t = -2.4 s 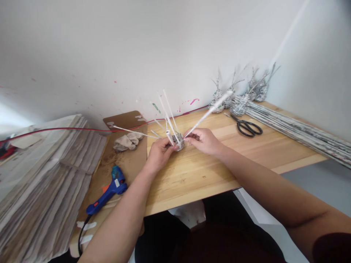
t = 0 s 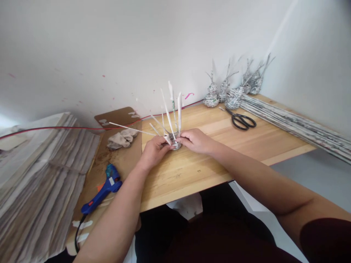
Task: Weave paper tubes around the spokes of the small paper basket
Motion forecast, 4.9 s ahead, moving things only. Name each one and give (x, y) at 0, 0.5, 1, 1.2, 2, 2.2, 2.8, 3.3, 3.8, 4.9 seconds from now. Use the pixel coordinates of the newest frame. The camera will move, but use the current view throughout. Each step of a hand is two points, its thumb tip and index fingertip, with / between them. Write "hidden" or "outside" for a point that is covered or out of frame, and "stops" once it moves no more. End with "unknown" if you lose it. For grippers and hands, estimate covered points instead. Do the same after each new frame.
small woven paper basket with long spokes: (175, 142) (174, 140) (174, 138) (173, 137) (175, 138) (174, 137) (172, 132) (180, 134) (181, 134) (179, 131)
left hand: (174, 146)/(173, 147) (172, 146)/(169, 145) (170, 144)/(168, 144) (170, 143)/(167, 143) (173, 145)/(173, 145) (173, 144)/(178, 145) (167, 138)/(168, 139) (173, 145)/(171, 146) (173, 144)/(175, 143) (171, 142)/(172, 142)
right hand: (177, 140)/(177, 144) (178, 141)/(174, 131) (174, 143)/(174, 129) (174, 143)/(177, 128) (183, 142)/(175, 131) (180, 140)/(174, 133) (178, 137)/(173, 124) (180, 143)/(176, 127) (181, 140)/(176, 126) (180, 137)/(176, 131)

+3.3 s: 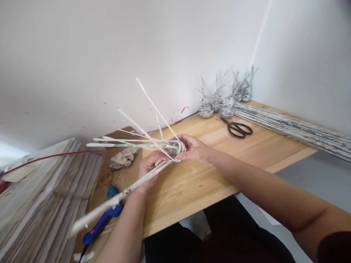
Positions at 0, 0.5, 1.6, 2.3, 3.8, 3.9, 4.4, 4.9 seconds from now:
small woven paper basket with long spokes: (177, 150) (177, 150) (175, 147) (175, 151) (172, 156) stops
left hand: (170, 162)/(169, 163) (170, 161)/(172, 160) (169, 158)/(170, 158) (173, 159)/(178, 159) (163, 156)/(163, 155) (163, 156)/(163, 155) (163, 158)/(163, 158) (164, 159)/(165, 159)
right hand: (177, 160)/(173, 143) (178, 157)/(172, 142) (176, 154)/(173, 147) (179, 153)/(168, 142) (177, 146)/(181, 150) (177, 147)/(181, 151) (177, 150)/(182, 152) (177, 144)/(179, 150)

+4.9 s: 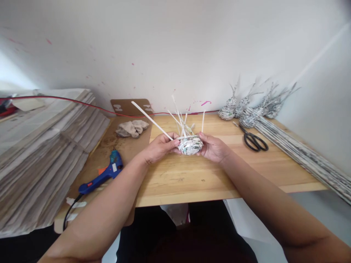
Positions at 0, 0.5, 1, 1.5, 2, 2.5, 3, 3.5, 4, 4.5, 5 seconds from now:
left hand: (182, 143)/(179, 144) (183, 143)/(178, 143) (179, 143)/(175, 145) (182, 142)/(178, 144) (183, 145)/(180, 147) (184, 146)/(185, 146) (177, 139)/(179, 133) (175, 135)/(172, 126) (176, 140)/(180, 137) (178, 143)/(178, 145) (182, 146)/(178, 145)
right hand: (197, 134)/(195, 140) (199, 134)/(200, 139) (207, 127)/(198, 134) (199, 130)/(201, 131) (185, 149)/(188, 146) (184, 148)/(190, 149) (189, 140)/(197, 146) (190, 138)/(196, 146) (189, 143)/(195, 147) stops

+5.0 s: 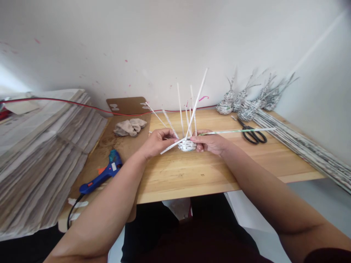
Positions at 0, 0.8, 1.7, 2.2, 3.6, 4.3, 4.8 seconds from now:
left hand: (180, 141)/(176, 141) (179, 135)/(178, 131) (184, 143)/(182, 143) (183, 144)/(182, 144) (187, 147)/(185, 145) (182, 142)/(179, 144) (183, 144)/(179, 146)
right hand: (189, 139)/(193, 142) (188, 141)/(193, 144) (187, 144)/(191, 144) (185, 148)/(186, 145) (183, 140)/(188, 143) (189, 137)/(190, 138) (189, 134)/(193, 140)

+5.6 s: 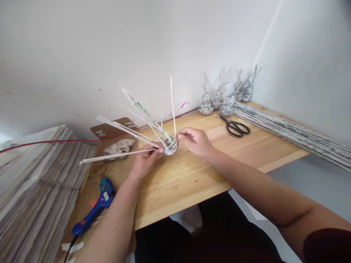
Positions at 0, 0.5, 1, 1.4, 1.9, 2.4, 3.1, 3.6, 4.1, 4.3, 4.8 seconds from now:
small woven paper basket with long spokes: (170, 145) (172, 147) (178, 151) (178, 149) (179, 150) (179, 150) (178, 150) (175, 150) (169, 147) (170, 149) (171, 150)
left hand: (164, 150)/(164, 149) (169, 153)/(170, 154) (177, 159)/(181, 159) (175, 156)/(178, 156) (175, 158)/(179, 157) (174, 158)/(176, 156) (173, 156)/(175, 156) (171, 153)/(172, 153) (166, 149)/(164, 151) (168, 150)/(167, 152) (168, 150)/(166, 144)

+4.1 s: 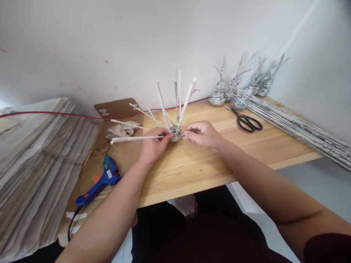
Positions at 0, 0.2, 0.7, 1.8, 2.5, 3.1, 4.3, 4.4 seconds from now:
small woven paper basket with long spokes: (175, 134) (177, 136) (178, 137) (181, 139) (178, 133) (180, 134) (178, 136) (179, 138)
left hand: (173, 135)/(171, 138) (175, 137)/(174, 138) (176, 136)/(174, 129) (177, 140)/(175, 140) (168, 129)/(166, 126) (174, 132)/(170, 126) (175, 138)/(173, 140) (176, 139)/(174, 141)
right hand: (184, 133)/(184, 136) (179, 142)/(177, 138) (177, 135)/(183, 140) (182, 131)/(189, 134) (183, 128)/(189, 132) (180, 131)/(186, 135) (185, 129)/(183, 129) (182, 134)/(185, 135)

